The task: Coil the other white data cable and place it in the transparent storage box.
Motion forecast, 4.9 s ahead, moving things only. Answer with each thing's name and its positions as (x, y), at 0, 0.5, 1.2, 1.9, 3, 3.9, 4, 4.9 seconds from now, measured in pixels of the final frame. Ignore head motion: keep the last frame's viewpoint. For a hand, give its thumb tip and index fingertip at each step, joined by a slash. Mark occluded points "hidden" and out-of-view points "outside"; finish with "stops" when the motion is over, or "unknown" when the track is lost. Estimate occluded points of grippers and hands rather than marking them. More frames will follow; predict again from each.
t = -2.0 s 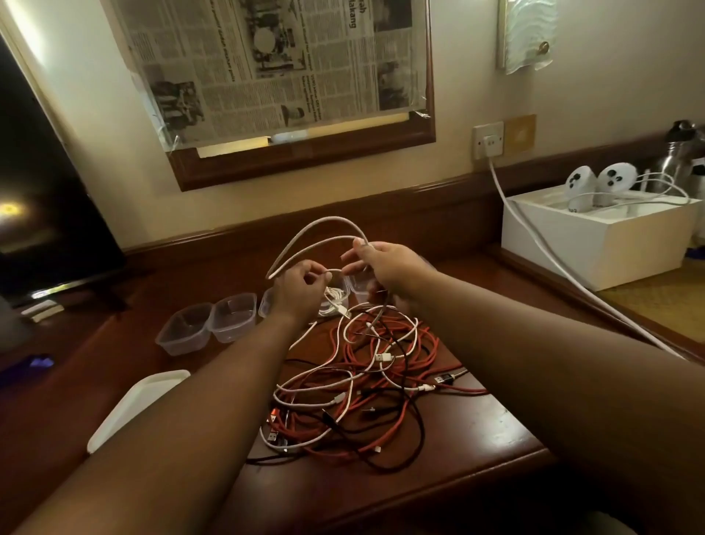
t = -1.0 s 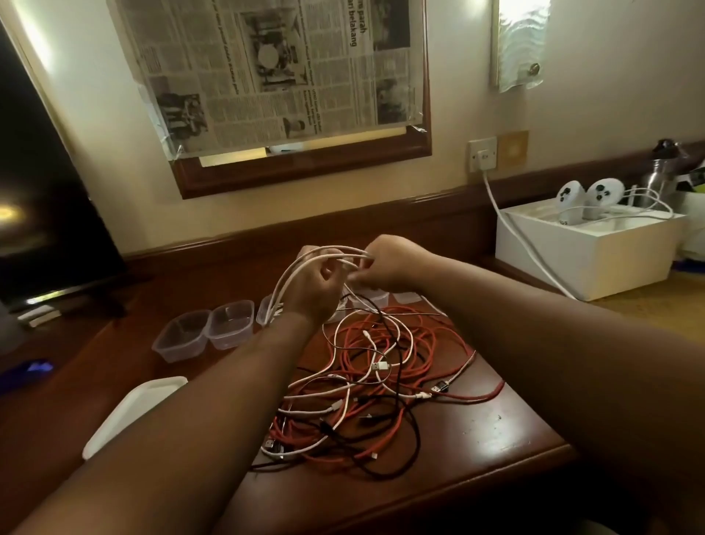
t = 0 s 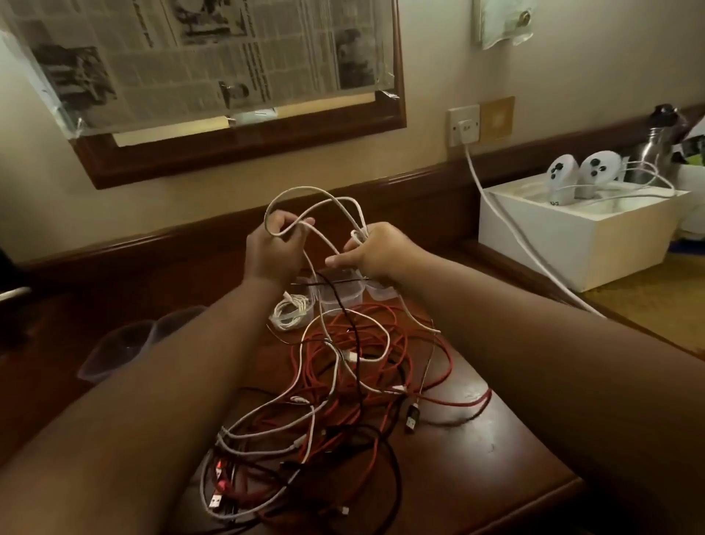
white data cable: (325, 215) (335, 176) (334, 172) (292, 323) outside outside outside outside
black cable: (358, 430) (370, 439) (334, 519) stops
left hand: (307, 218)/(300, 229) (346, 302)/(346, 308) (271, 201)/(270, 225) (228, 338)/(235, 333) (89, 314)/(111, 287) (230, 377)/(258, 406) (225, 378)/(256, 393) (277, 342)/(302, 346)
right hand: (325, 264)/(344, 255) (342, 167)/(331, 182) (342, 156)/(345, 174) (305, 315)/(314, 327) outside/(112, 500) (76, 229)/(44, 291) (102, 269)/(106, 301) (192, 109)/(149, 239)

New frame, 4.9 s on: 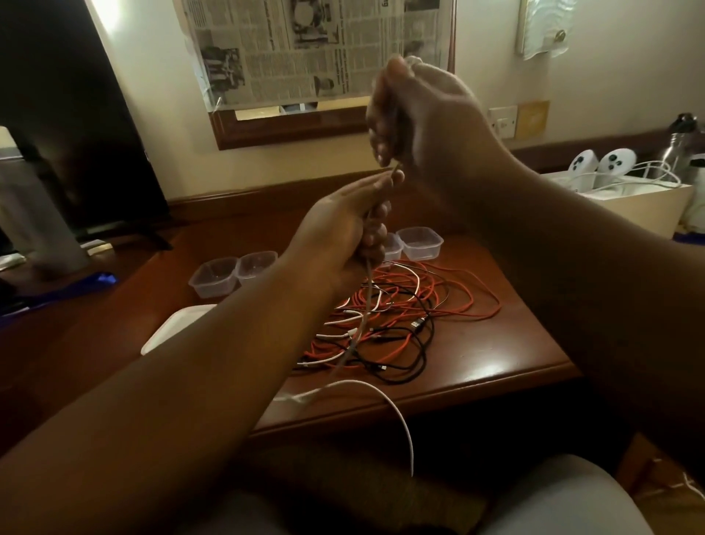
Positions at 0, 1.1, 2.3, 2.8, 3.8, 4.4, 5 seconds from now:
white data cable: (368, 287) (404, 181) (361, 234) (348, 269) (361, 283) (382, 236) (376, 261)
left hand: (387, 185)/(398, 188) (393, 157)/(401, 173) (354, 287)/(366, 291) (345, 249)/(349, 273) (355, 286)/(348, 288) (359, 278)/(369, 286) (362, 293)/(352, 286)
right hand: (392, 71)/(378, 108) (411, 129)/(436, 186) (334, 260)/(343, 264) (333, 235)/(356, 283) (350, 245)/(366, 301) (394, 192)/(354, 236) (344, 259)/(373, 297)

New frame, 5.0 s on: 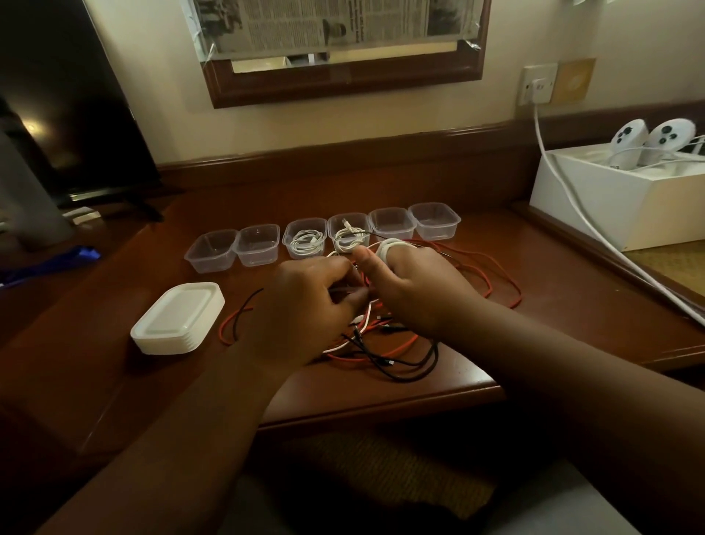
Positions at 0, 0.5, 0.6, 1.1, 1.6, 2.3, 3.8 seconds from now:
white data cable: (390, 250) (385, 295) (382, 295) (384, 250) (373, 259) (360, 280) (366, 241)
left hand: (373, 288)/(360, 278) (381, 282)/(375, 296) (380, 280)/(376, 298) (354, 256)/(369, 269) (340, 311)/(351, 314) (389, 274)/(363, 293) (350, 228)/(350, 225)
right hand: (352, 247)/(385, 292) (359, 238)/(394, 321) (356, 239)/(393, 321) (423, 177)/(360, 232) (324, 282)/(362, 298) (372, 215)/(368, 297) (377, 222)/(374, 226)

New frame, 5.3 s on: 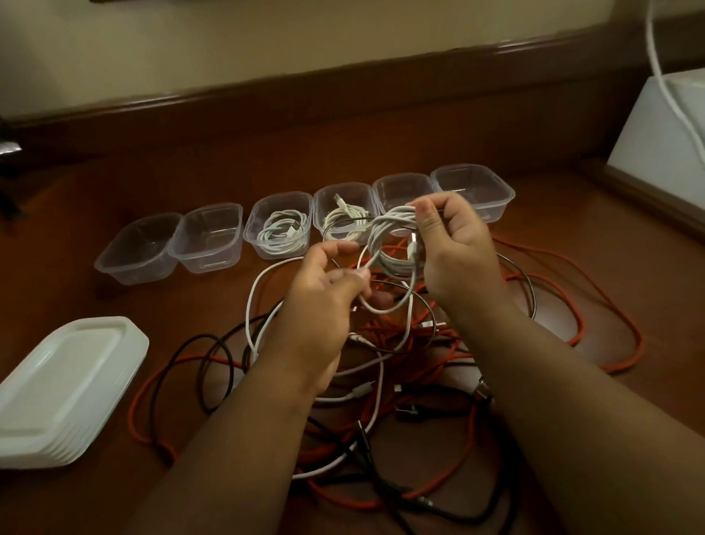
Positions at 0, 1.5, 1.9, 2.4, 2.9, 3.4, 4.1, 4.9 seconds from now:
white data cable: (391, 248) (362, 230) (348, 250) (345, 251) (351, 243) (351, 232) (337, 255) (352, 276)
left hand: (361, 270)/(363, 242) (350, 255)/(341, 234) (335, 258)/(337, 228) (355, 287)/(345, 225) (366, 271)/(322, 195) (365, 264)/(353, 239) (358, 276)/(341, 242) (382, 291)/(361, 232)
right hand: (418, 204)/(407, 217) (383, 223)/(380, 231) (370, 239)/(369, 244) (372, 247)/(357, 252) (380, 237)/(368, 245) (381, 234)/(367, 230) (362, 254)/(357, 264) (360, 262)/(362, 253)

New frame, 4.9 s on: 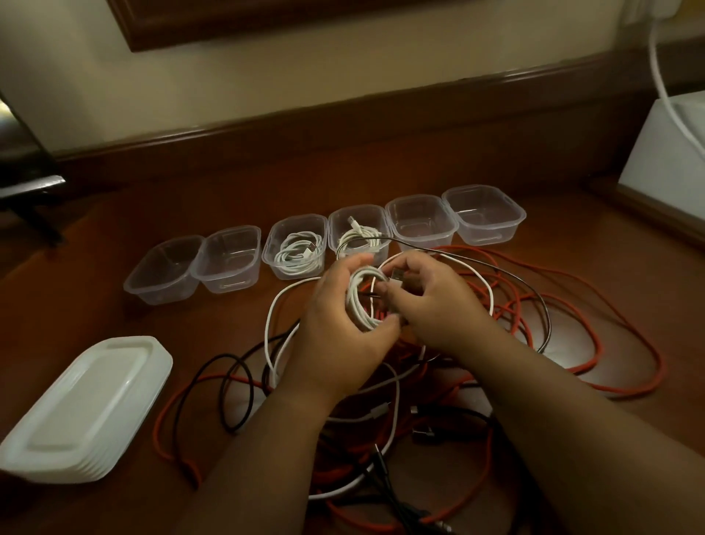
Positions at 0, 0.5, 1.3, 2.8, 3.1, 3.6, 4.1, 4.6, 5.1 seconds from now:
white data cable: (368, 298) (387, 294) (223, 248) (212, 274) stops
white data cable: (372, 403) (372, 403) (372, 403) (372, 403) (372, 403) (317, 444) (302, 471) (390, 433) (482, 377)
left hand: (397, 313)/(377, 256) (372, 287)/(371, 253) (210, 244)/(205, 255) (290, 368)/(281, 362) (273, 373)/(270, 373) (284, 341)/(283, 354) (246, 246)/(253, 271) (306, 296)/(339, 320) (396, 392)/(404, 395)
right hand: (376, 284)/(378, 276) (395, 260)/(388, 263) (293, 333)/(295, 306) (397, 357)/(363, 310) (422, 377)/(386, 345) (387, 427)/(368, 397) (329, 315)/(329, 351) (402, 265)/(413, 335) (564, 79)/(458, 222)

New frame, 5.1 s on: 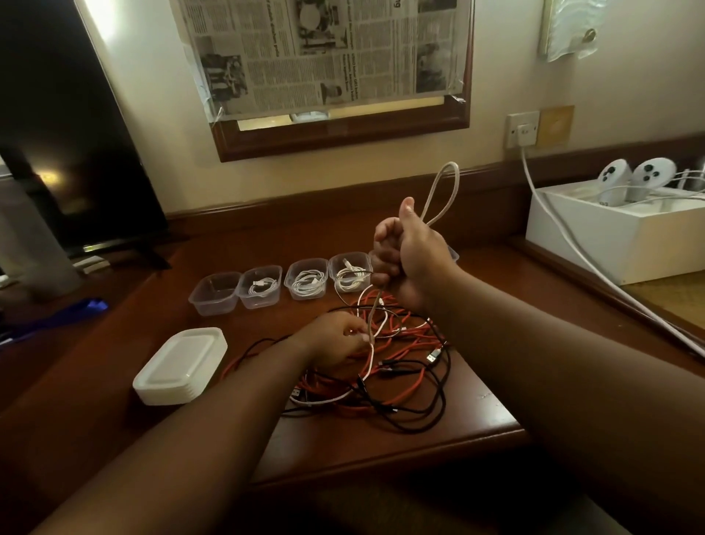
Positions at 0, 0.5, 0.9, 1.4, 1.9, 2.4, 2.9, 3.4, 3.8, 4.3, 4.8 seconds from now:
white data cable: (391, 292) (391, 285) (355, 279) (386, 253) (408, 226) (371, 267) (337, 364) (370, 399) (377, 417) (379, 387) (302, 432)
left hand: (369, 338)/(373, 341) (357, 319)/(359, 320) (351, 249)/(343, 260) (340, 252)/(356, 256) (348, 285)/(348, 288) (328, 259)/(340, 251) (326, 277)/(346, 273) (325, 295)/(346, 288) (319, 289)/(343, 280) (380, 325)/(389, 335) (350, 304)/(347, 306)
right hand: (406, 199)/(376, 237) (401, 218)/(384, 247) (349, 292)/(364, 266) (376, 234)/(366, 261) (393, 209)/(398, 231) (368, 274)/(375, 292) (352, 412)/(345, 396) (329, 354)/(323, 353) (316, 333)/(331, 366) (350, 223)/(335, 245) (347, 291)/(367, 335)

